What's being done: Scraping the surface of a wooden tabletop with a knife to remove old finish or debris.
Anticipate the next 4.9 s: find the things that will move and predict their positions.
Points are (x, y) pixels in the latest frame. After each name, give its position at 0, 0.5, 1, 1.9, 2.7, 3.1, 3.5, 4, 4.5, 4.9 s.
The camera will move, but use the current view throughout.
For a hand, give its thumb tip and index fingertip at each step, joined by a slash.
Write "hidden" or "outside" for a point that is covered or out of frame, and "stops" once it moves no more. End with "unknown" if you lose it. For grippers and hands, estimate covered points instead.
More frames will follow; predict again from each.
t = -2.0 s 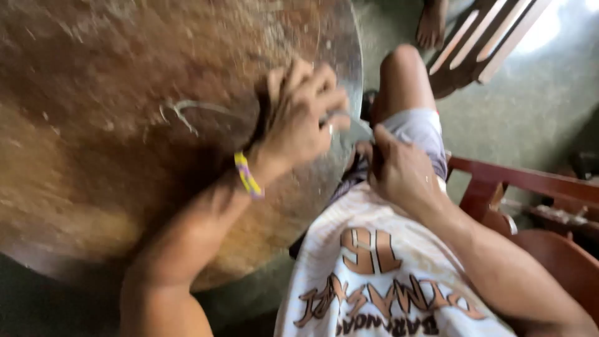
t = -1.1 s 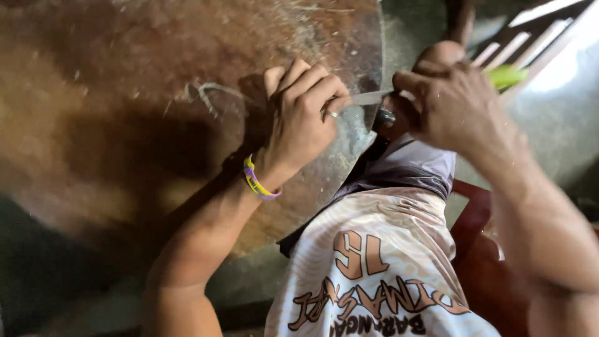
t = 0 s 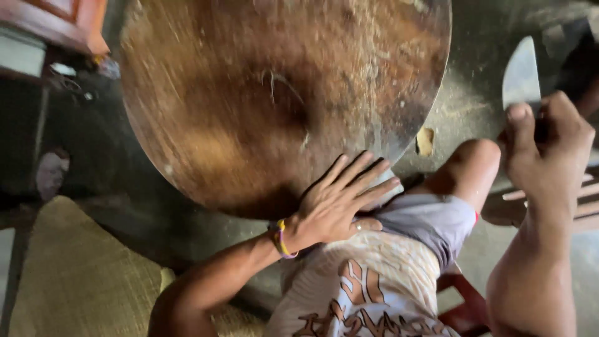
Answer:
knife with lime-green handle: (527, 126) (521, 159) (475, 151) outside outside outside outside outside outside (428, 7)
left hand: (384, 231)/(398, 182) outside (381, 219)/(406, 170) outside (336, 10)/(347, 3) outside/(348, 8) outside/(343, 1) (345, 4)/outside (348, 8)/(350, 13) (349, 20)/(348, 24)
right hand: (519, 101)/(532, 132) (517, 141)/(510, 168) (457, 129)/(491, 157) outside (380, 3)/(407, 3) (383, 3)/(412, 16) (391, 3)/(424, 7) (388, 3)/(411, 1) (387, 8)/(411, 10) (380, 30)/(422, 26)

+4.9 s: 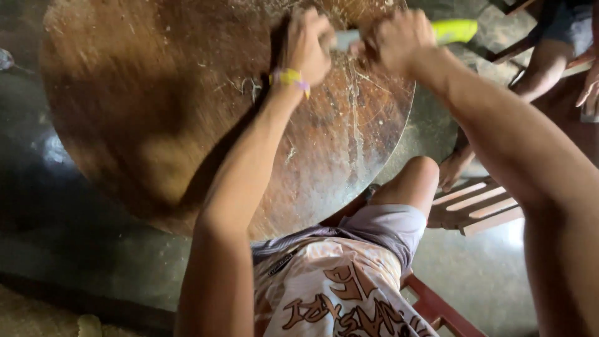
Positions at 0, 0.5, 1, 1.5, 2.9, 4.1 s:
knife with lime-green handle: (397, 36) (396, 43) (402, 58) (401, 47) (404, 87) (400, 85)
left hand: (324, 36)/(325, 40) (329, 43)/(329, 47) (323, 65)/(328, 68) (333, 41)/(333, 45) (323, 79)/(332, 83) (328, 72)/(329, 77)
right hand: (353, 50)/(389, 51) (358, 54)/(390, 66) (355, 71)/(379, 66) (376, 49)/(394, 64) (366, 93)/(398, 103) (363, 81)/(374, 85)

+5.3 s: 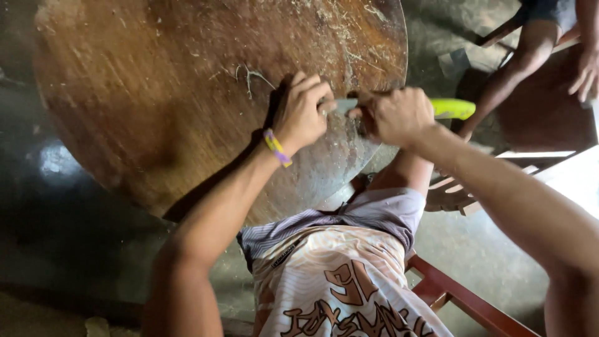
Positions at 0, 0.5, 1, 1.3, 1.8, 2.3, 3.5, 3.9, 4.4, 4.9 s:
knife with lime-green handle: (393, 107) (396, 103) (402, 104) (399, 109) (398, 99) (404, 136) (404, 138) (404, 161) (401, 176) (399, 180)
left hand: (325, 99)/(322, 107) (322, 93)/(323, 102) (333, 91)/(328, 99) (319, 103)/(327, 108) (337, 91)/(329, 94) (334, 117)/(331, 122) (347, 103)/(342, 107) (346, 122)/(341, 132) (353, 129)/(343, 133) (344, 138)/(336, 146)
right hand: (360, 113)/(368, 101) (358, 105)/(368, 90) (365, 105)/(367, 78) (374, 115)/(394, 126) (363, 124)/(378, 110) (385, 139)/(379, 128) (366, 129)/(380, 126) (385, 152)/(377, 132) (369, 154)/(381, 156) (368, 167)/(379, 162)

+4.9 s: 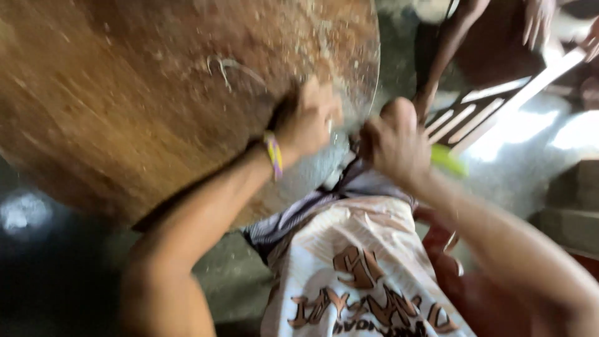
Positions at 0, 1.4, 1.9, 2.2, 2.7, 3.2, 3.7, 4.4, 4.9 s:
knife with lime-green handle: (398, 140) (413, 58) (366, 144) (368, 139) (367, 140) (365, 140) (357, 140) stops
left hand: (335, 111)/(329, 121) (332, 45)/(330, 5) (348, 207)/(352, 148) (361, 110)/(365, 66) (341, 27)/outside (355, 23)/outside (448, 69)/(434, 11) outside outside
right hand: (364, 136)/(373, 128) (388, 38)/(384, 44) (369, 111)/(359, 129) (365, 109)/(366, 127) (363, 109)/(362, 123) (364, 115)/(361, 125) (351, 112)/(352, 132) (354, 123)/(350, 125) (356, 124)/(355, 122)

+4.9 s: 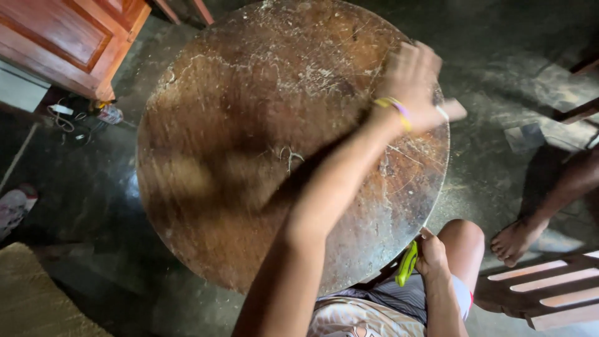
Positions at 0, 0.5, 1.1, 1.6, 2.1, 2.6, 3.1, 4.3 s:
knife with lime-green handle: (414, 247) (416, 249) (411, 254) (409, 235) (409, 227) (460, 238) (466, 236) (452, 239)
round wooden table: (293, 148) (293, 148) (293, 148) (278, 161) (288, 165) (262, 210) stops
left hand: (463, 113)/(435, 56) (400, 136)/(384, 82) (480, 252)/(527, 202) (209, 241)/(185, 230) (209, 231)/(188, 237) (208, 251)/(148, 258) (388, 221)/(389, 212) (372, 215)/(370, 219)
right hand: (416, 233)/(415, 230) (423, 227)/(413, 234) (418, 219)/(412, 222) (429, 200)/(406, 211) (427, 194)/(404, 200) (460, 212)/(459, 224) (421, 221)/(413, 214) (399, 236)/(411, 223)

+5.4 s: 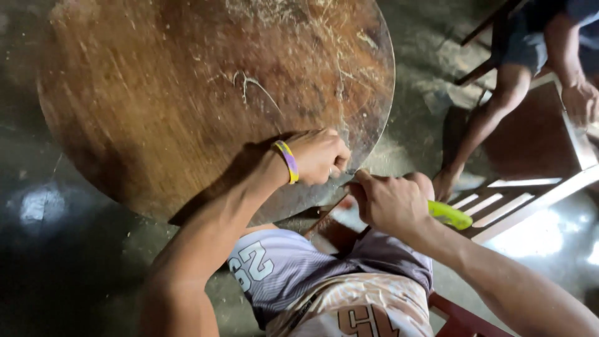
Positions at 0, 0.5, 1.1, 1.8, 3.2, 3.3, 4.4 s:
knife with lime-green handle: (398, 196) (409, 190) (425, 179) (406, 197) (409, 186) (405, 197) (393, 224)
left hand: (336, 175)/(332, 174) (354, 154)/(346, 155) (356, 157)/(356, 143) (343, 118)/(348, 104) (344, 119)/(346, 102) stops
right hand: (355, 189)/(362, 186) (363, 173)/(379, 177) (411, 176)/(405, 162) (360, 179)/(377, 179) (367, 165)/(374, 168) (359, 181)/(365, 177) (349, 193)/(359, 201)

